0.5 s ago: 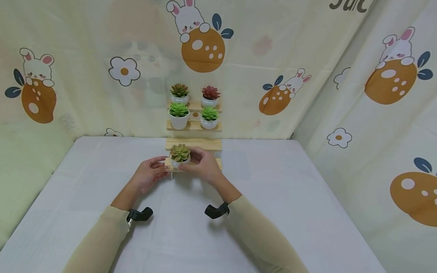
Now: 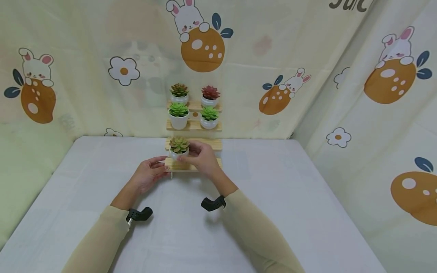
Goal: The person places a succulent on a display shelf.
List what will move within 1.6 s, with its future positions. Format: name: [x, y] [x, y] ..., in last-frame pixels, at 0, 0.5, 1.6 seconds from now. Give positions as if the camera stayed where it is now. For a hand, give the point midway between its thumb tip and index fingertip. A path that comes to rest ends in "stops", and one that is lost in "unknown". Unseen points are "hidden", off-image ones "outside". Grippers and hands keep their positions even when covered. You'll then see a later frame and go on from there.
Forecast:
olive-green succulent in white pot: [180, 149] [181, 142] [178, 139]
right hand: [188, 150] [189, 143] [188, 140]

